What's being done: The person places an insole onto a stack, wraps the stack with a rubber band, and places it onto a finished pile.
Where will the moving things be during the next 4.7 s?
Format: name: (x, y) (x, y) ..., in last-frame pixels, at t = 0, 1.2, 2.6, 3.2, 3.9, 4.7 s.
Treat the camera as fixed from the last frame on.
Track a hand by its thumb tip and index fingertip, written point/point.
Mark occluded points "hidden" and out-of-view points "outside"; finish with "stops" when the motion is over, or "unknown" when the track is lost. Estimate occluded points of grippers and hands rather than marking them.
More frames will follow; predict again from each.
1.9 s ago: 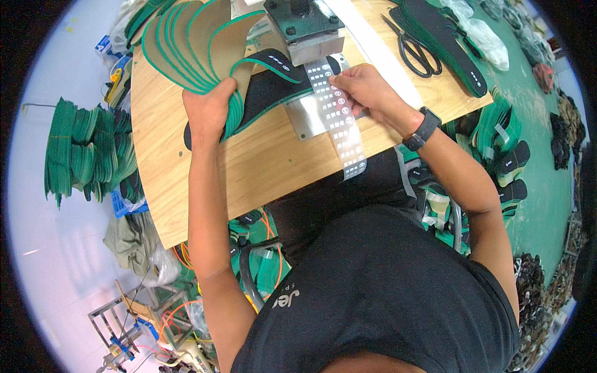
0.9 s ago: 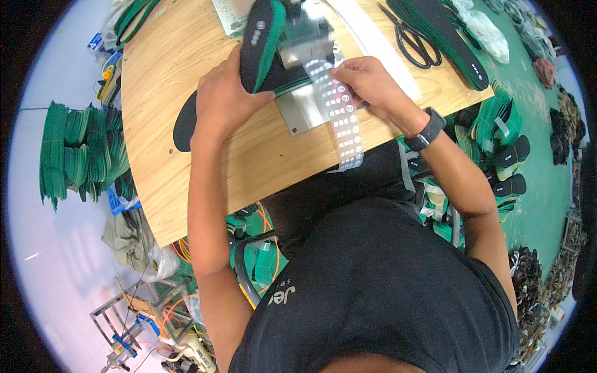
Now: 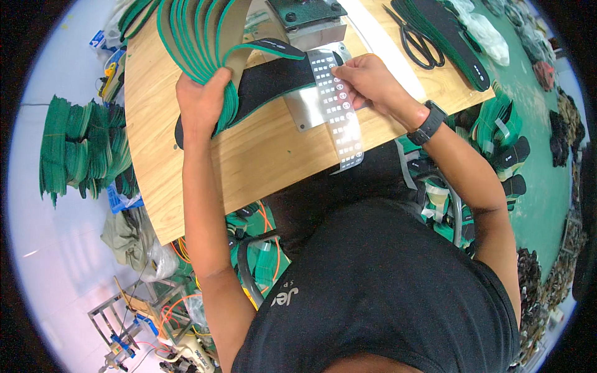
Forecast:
stack of black and green insoles: (224, 79) (252, 75) (219, 81) (222, 82) (236, 76) (241, 111)
clear strip of logo transfers: (338, 110) (342, 113) (338, 111) (340, 111) (347, 116) (341, 59)
left hand: (226, 69)/(220, 62) (271, 95)/(252, 52) (219, 73)/(212, 68) (223, 73)/(214, 68) (248, 84)/(226, 66) (226, 134)/(221, 100)
right hand: (333, 69)/(337, 83) (338, 72)/(344, 88) (331, 69)/(340, 85) (329, 69)/(340, 84) (338, 76)/(342, 89) (455, 13)/(459, 16)

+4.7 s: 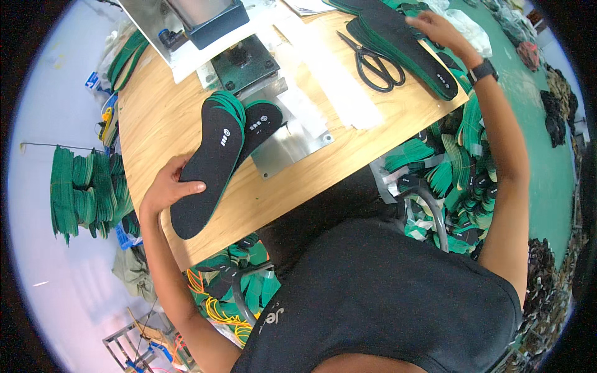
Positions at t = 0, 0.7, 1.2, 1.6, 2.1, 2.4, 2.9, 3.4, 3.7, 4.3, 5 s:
stack of black and green insoles: (216, 163) (195, 178) (225, 208) (206, 197) (188, 187) (179, 202) (178, 204) (181, 208) (176, 212) (201, 348) (214, 324)
stack of black and green insoles: (406, 48) (399, 57) (198, 184) (166, 216) (202, 216) (191, 226) (191, 228) (193, 230) (188, 234) (231, 362) (250, 350)
orange rubber band: hidden hidden hidden hidden (222, 159) (210, 174) (199, 184) (203, 185) (200, 176) (217, 293) (216, 253)
left hand: (204, 187)/(200, 154) (185, 215)/(165, 190) (169, 219)/(161, 203) (166, 223)/(144, 222) (138, 255)/(125, 219) (155, 261)/(132, 221) (196, 246)/(135, 217) (167, 235)/(142, 214) (165, 259)/(135, 227) (211, 266)/(226, 253) (182, 215)/(196, 213)
right hand: (410, 20)/(416, 21) (398, 58)/(411, 36) (287, 135)/(239, 85) (200, 254)/(172, 206) (225, 215)/(175, 174) (217, 219)/(166, 183) (208, 220)/(148, 189) (211, 217)/(151, 194) (211, 218)/(156, 185) (267, 354)/(198, 322) (294, 343)/(208, 304)

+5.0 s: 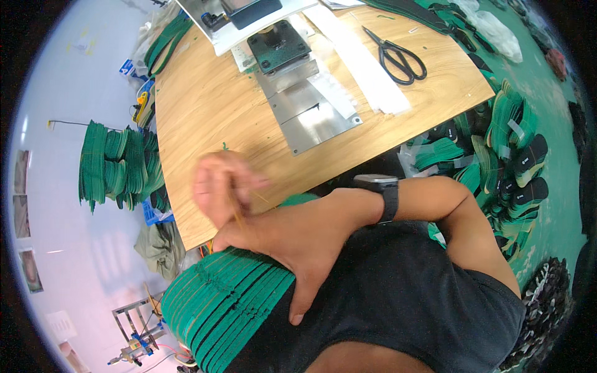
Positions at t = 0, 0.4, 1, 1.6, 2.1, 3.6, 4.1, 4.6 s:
stack of black and green insoles: (224, 284) (314, 134) (377, 111) (314, 125) (186, 289) hidden hidden hidden
stack of black and green insoles: (257, 317) (325, 181) (375, 128) (298, 137) (191, 285) hidden hidden hidden
orange rubber band: (239, 213) (313, 201) (407, 185) (321, 161) (199, 293) hidden hidden hidden
left hand: (211, 176)/(224, 176) (216, 149)/(222, 153) (375, 223)/(384, 213) (304, 178)/(260, 127) (201, 294)/(174, 292) (183, 131)/(167, 133) (182, 136)/(170, 141) (176, 122)/(160, 116)
right hand: (303, 316)/(223, 264) (362, 195)/(351, 106) (382, 143)/(407, 79) (359, 134)/(374, 96) (313, 170)/(312, 167) (326, 180)/(315, 158) unknown

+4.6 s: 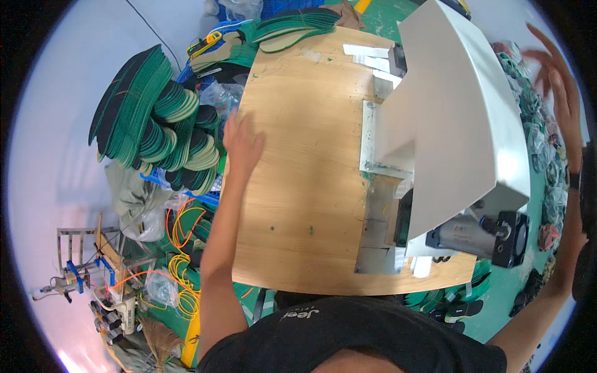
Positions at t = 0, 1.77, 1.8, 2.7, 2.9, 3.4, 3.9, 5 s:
banded bundle of insoles: (295, 29) (320, 117) (323, 120) (331, 128) stops
banded bundle of insoles: (239, 56) (239, 56) (239, 56) (238, 56) (240, 61) (234, 74) (234, 47) (279, 125)
left hand: (259, 135)/(247, 114) (324, 118)/(305, 102) (326, 121)/(308, 107) (254, 70)/(245, 48) (256, 76)/(247, 47) (244, 81)/(247, 58) (228, 58)/(226, 41) (241, 50)/(234, 49)

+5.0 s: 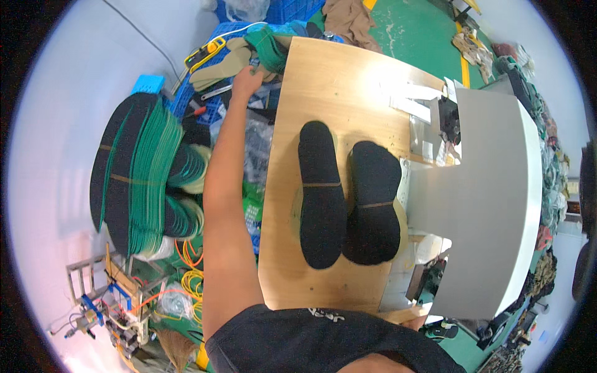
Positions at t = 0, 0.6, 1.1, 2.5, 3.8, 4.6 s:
banded bundle of insoles: (268, 48) (262, 43) (258, 25) (357, 113) stops
banded bundle of insoles: hidden hidden hidden hidden (245, 79) (387, 165)
left hand: (261, 72)/(251, 66) (276, 52)/(244, 53) (257, 30)/(241, 20) (306, 52)/(299, 38) (243, 76)/(226, 73) (329, 172)/(316, 159)
right hand: (428, 306)/(420, 306) (426, 322)/(417, 322) (430, 309)/(422, 308) (425, 314)/(417, 314) (417, 304)/(409, 303) (414, 309)/(406, 305)

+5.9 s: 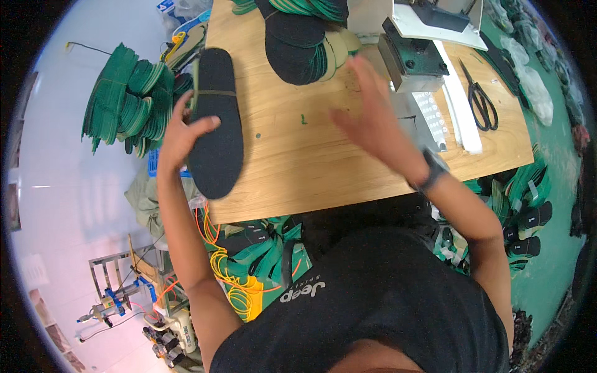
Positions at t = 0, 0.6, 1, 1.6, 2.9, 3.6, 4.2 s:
banded bundle of insoles: (215, 121) (229, 161) (284, 143) (281, 142) (328, 141) (289, 159) (272, 170)
left hand: (216, 120)/(193, 92) (214, 152)/(198, 130) (269, 143)/(237, 112) (280, 144)/(254, 110) (324, 179)/(293, 130) (270, 195)/(257, 154) (249, 208)/(240, 174)
right hand: (336, 112)/(358, 65) (257, 135)/(270, 103) (313, 170)/(333, 110) (291, 173)/(312, 106) (342, 212)/(340, 169) (383, 122)/(390, 100) (394, 135)/(399, 116)

